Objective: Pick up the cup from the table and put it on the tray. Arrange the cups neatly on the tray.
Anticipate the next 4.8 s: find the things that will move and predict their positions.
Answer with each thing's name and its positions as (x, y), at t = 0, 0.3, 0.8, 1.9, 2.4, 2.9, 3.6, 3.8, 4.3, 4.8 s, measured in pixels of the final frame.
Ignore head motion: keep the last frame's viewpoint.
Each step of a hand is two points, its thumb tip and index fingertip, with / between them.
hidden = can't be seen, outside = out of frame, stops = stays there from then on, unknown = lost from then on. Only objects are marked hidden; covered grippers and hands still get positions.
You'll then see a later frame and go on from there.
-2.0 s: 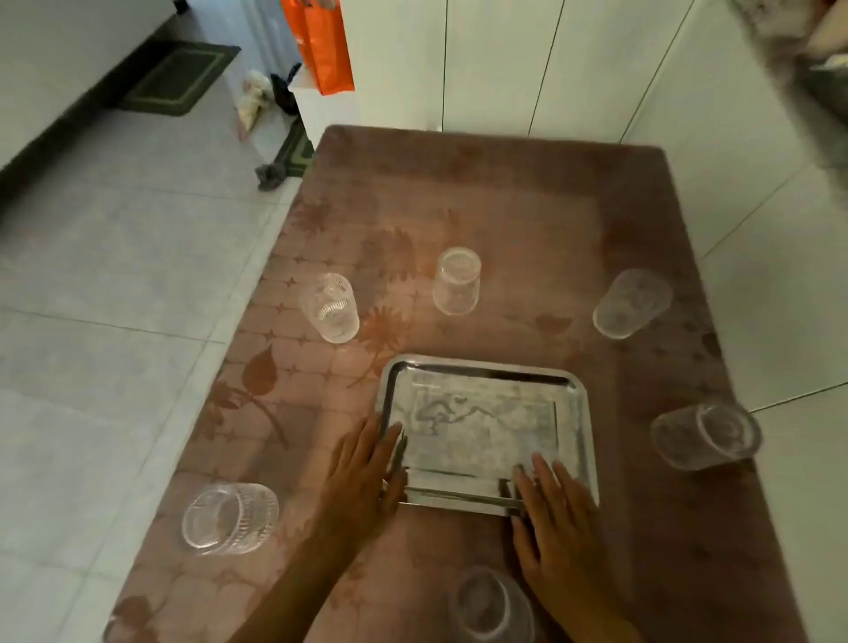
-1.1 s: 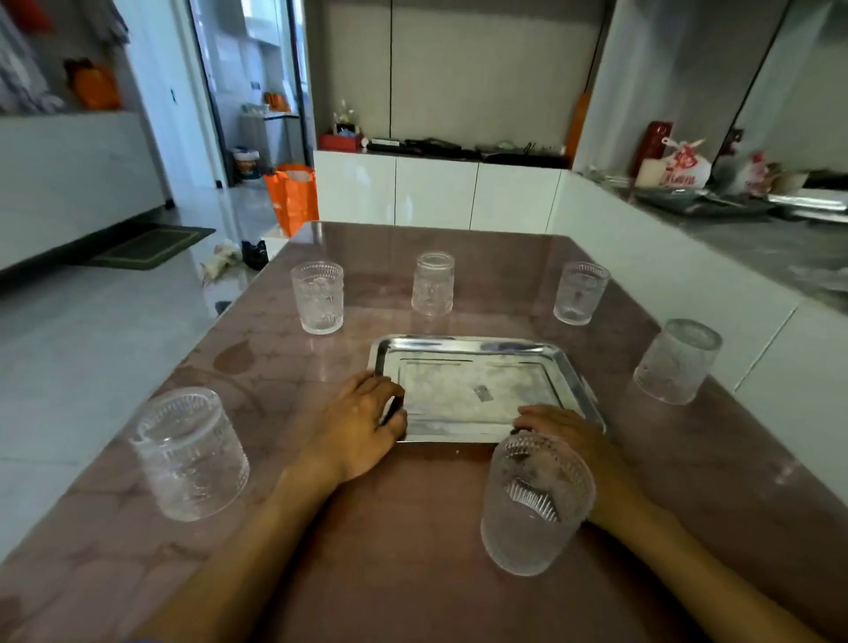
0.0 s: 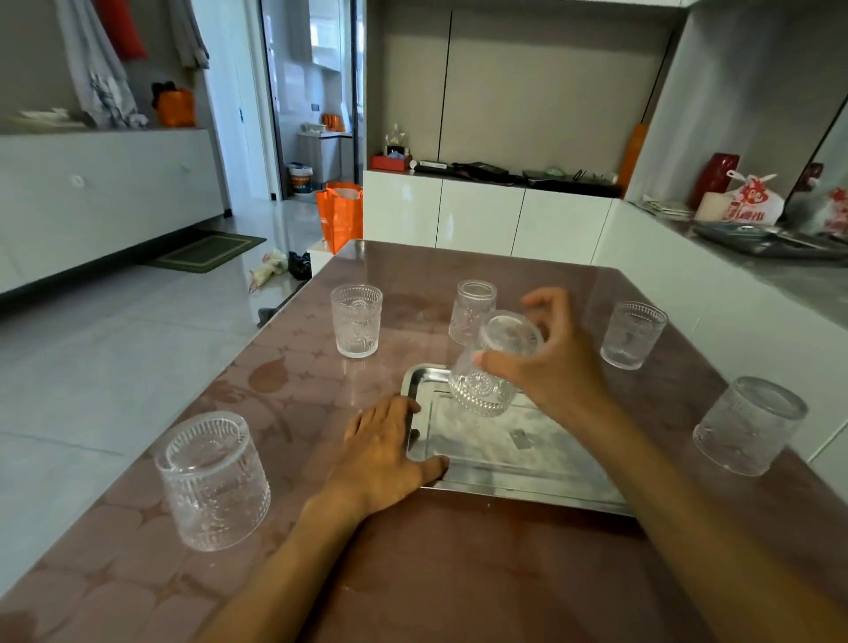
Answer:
clear ribbed glass cup: (494, 362) (453, 382) (445, 377) (451, 369) stops
clear ribbed glass cup: (213, 480) (213, 480) (213, 480) (455, 440) (517, 390) (506, 383) stops
clear ribbed glass cup: (749, 426) (749, 426) (749, 426) (749, 426) (749, 426) (749, 426) (749, 426) (741, 416) (568, 389) (570, 390)
left hand: (447, 460)/(425, 412) (456, 457)/(430, 392) (448, 451)/(419, 383) (486, 501)/(466, 398) (461, 456)/(463, 428) (455, 456)/(461, 436) (425, 434)/(434, 420) (413, 431)/(417, 411) (414, 432)/(412, 401) (420, 428)/(415, 397)
right hand: (471, 359)/(517, 306) (426, 373)/(457, 344) (418, 382)/(443, 337) (425, 501)/(460, 410) (495, 399)/(524, 361) (482, 401)/(514, 356) (711, 432)/(779, 402) (705, 415)/(768, 405) (543, 407)/(578, 369) (542, 403)/(590, 361)

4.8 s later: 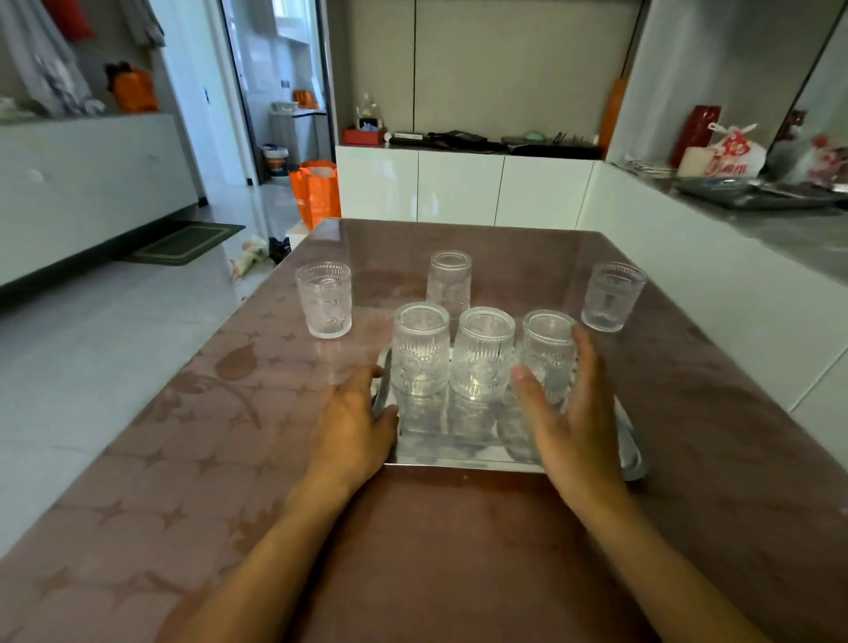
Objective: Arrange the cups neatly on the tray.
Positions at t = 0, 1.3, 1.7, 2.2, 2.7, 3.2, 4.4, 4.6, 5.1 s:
clear ribbed glass cup: (326, 300) (371, 337) (421, 397) (415, 399) (415, 399) (415, 399) (418, 402) (416, 392) (416, 392)
clear ribbed glass cup: (449, 281) (449, 281) (449, 281) (449, 281) (452, 285) (469, 227) (487, 402) stops
left hand: (395, 405)/(388, 374) (383, 354)/(338, 300) (464, 403)/(427, 344) (457, 265)/(441, 243) (464, 283)/(459, 247) (494, 255)/(476, 173) (424, 413)/(433, 368) (400, 349)/(404, 329) (371, 364)/(368, 344)
right hand: (511, 370)/(562, 323) (507, 398)/(516, 374) (515, 401)/(521, 380) (502, 410)/(506, 393) (487, 406)/(479, 404) (491, 392)/(535, 330) (459, 410)/(489, 354) (506, 377)/(532, 329) (610, 312)/(632, 270)

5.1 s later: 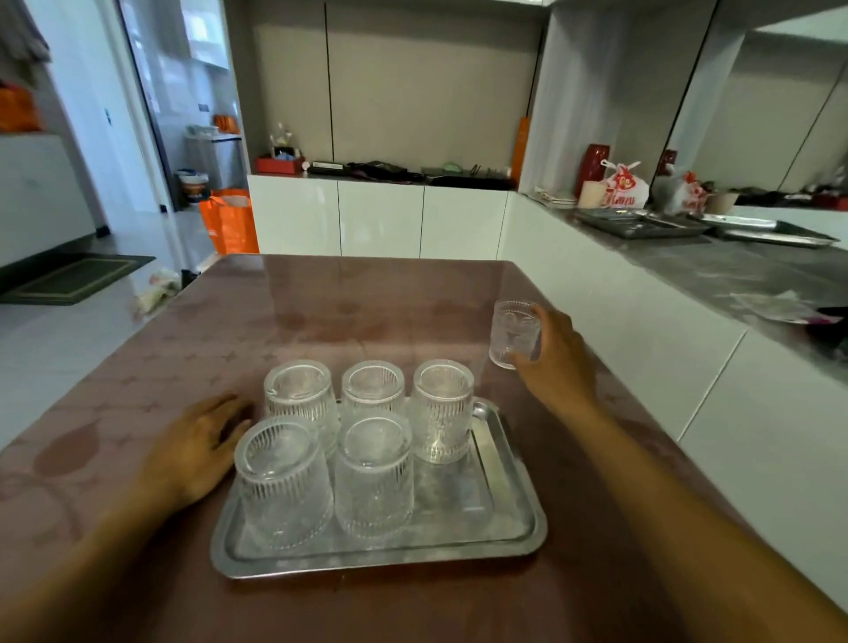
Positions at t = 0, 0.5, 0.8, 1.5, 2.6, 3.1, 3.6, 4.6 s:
clear ribbed glass cup: (301, 395) (301, 395) (301, 395) (301, 395) (298, 395) (299, 395) (283, 403) (288, 405)
clear ribbed glass cup: (441, 410) (441, 410) (441, 410) hidden (440, 390) stops
clear ribbed glass cup: (515, 334) (505, 318) (492, 308) (454, 415) (453, 469) (448, 470) stops
left hand: (249, 433)/(248, 408) (242, 421)/(243, 412) (214, 364)/(192, 309) (477, 478)/(448, 334) (240, 545)/(275, 417) (246, 521)/(276, 395) (227, 464)/(259, 353) (291, 436)/(311, 377)
right hand: (510, 353)/(528, 309) (514, 324)/(521, 324) (526, 323)/(523, 321) (416, 447)/(447, 351) (480, 528)/(457, 393) (475, 518)/(458, 393) (495, 446)/(476, 347) (444, 425)/(433, 382)

